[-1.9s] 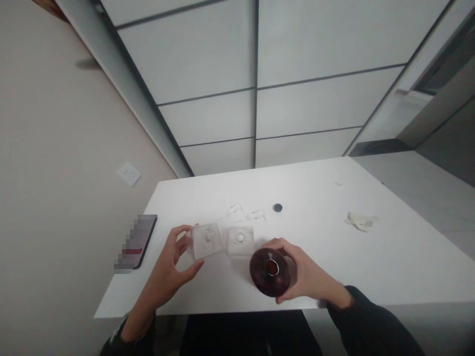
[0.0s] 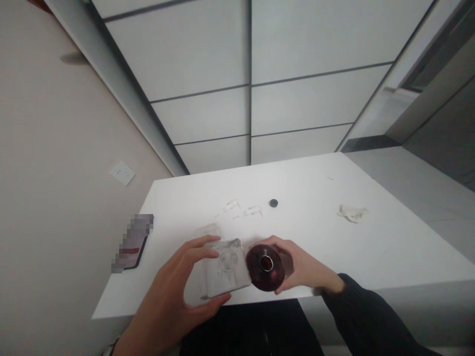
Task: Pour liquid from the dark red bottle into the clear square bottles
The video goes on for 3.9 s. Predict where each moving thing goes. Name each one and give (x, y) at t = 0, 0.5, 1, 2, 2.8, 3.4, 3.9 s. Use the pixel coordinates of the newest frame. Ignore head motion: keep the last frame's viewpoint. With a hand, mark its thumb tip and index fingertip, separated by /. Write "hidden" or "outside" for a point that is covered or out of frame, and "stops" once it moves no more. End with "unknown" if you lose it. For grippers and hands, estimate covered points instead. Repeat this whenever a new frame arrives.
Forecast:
clear square bottle: (226, 268) (229, 270) (232, 270) (233, 269) (233, 268) stops
left hand: (216, 282)/(216, 257) (231, 290)/(241, 265) (240, 294)/(238, 258) (245, 295)/(246, 255) (242, 294)/(249, 252) (247, 298)/(249, 225) (248, 294)/(245, 248)

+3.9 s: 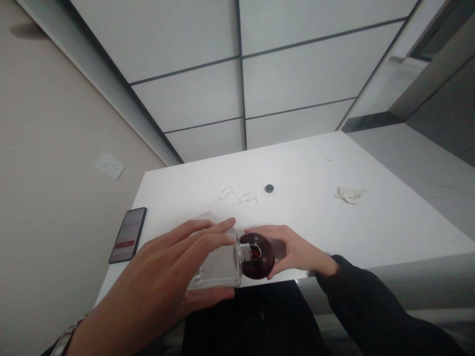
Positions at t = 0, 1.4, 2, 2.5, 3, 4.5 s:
left hand: (234, 286)/(232, 238) (235, 288)/(235, 244) (230, 284)/(235, 242) (231, 288)/(235, 244) (231, 287)/(238, 246) (231, 288)/(244, 246)

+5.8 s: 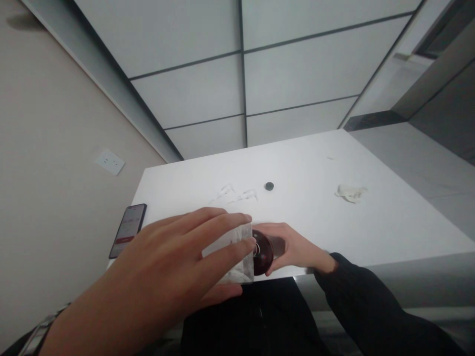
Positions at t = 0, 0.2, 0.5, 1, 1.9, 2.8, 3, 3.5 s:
dark red bottle: (266, 251) (266, 251) (268, 253) (278, 250) (280, 250) (273, 251) stops
clear square bottle: (228, 253) (230, 252) (233, 254) (244, 257) (245, 256) (242, 255) (240, 254) (247, 252)
left hand: (239, 277)/(253, 245) (241, 275)/(253, 244) (244, 279)/(251, 250) (250, 293)/(249, 246) (248, 292)/(248, 250) (246, 278)/(255, 247) (249, 278)/(258, 243) (241, 274)/(268, 242)
right hand: (262, 281)/(241, 232) (262, 280)/(241, 233) (260, 282)/(241, 235) (260, 278)/(247, 242) (258, 278)/(244, 237) (260, 283)/(244, 240) (261, 283)/(243, 238) (260, 280)/(242, 236)

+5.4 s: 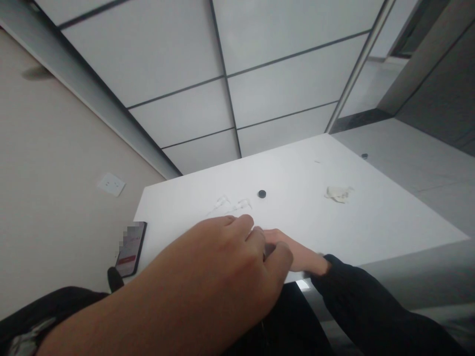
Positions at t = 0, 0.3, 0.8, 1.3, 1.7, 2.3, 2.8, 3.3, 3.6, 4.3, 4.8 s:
dark red bottle: hidden hidden (255, 261) (253, 257) (269, 247) (273, 247) (277, 251) (281, 257) (269, 261) (256, 257) (255, 257)
clear square bottle: hidden hidden hidden hidden hidden (204, 240) (228, 260) (235, 264) stops
clear square bottle: hidden (258, 250) (217, 257) (213, 212) (229, 218) (233, 221) stops
left hand: (254, 267)/(269, 259) (249, 269)/(271, 256) (217, 278)/(238, 240) (212, 225)/(208, 195) (229, 235)/(226, 211) (208, 252)/(193, 222) (227, 274)/(216, 243) (237, 281)/(221, 248) stops

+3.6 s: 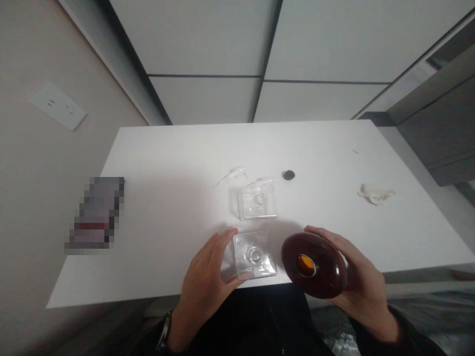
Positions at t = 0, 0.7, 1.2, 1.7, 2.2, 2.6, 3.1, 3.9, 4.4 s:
dark red bottle: (314, 265) (304, 261) (304, 261) (304, 258) (303, 257) (306, 256) (310, 258) stops
right hand: (304, 275)/(319, 235) (317, 269)/(312, 237) (319, 266)/(308, 237) (320, 263)/(305, 235) (320, 262)/(304, 233) (330, 253)/(307, 233) (333, 252)/(306, 235) (337, 254)/(311, 236) (341, 254)/(312, 236)

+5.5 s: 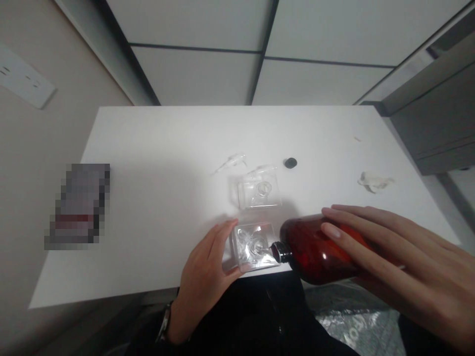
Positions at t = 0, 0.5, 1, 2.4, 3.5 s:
dark red bottle: (323, 249) (323, 249) hidden (330, 248) (341, 248)

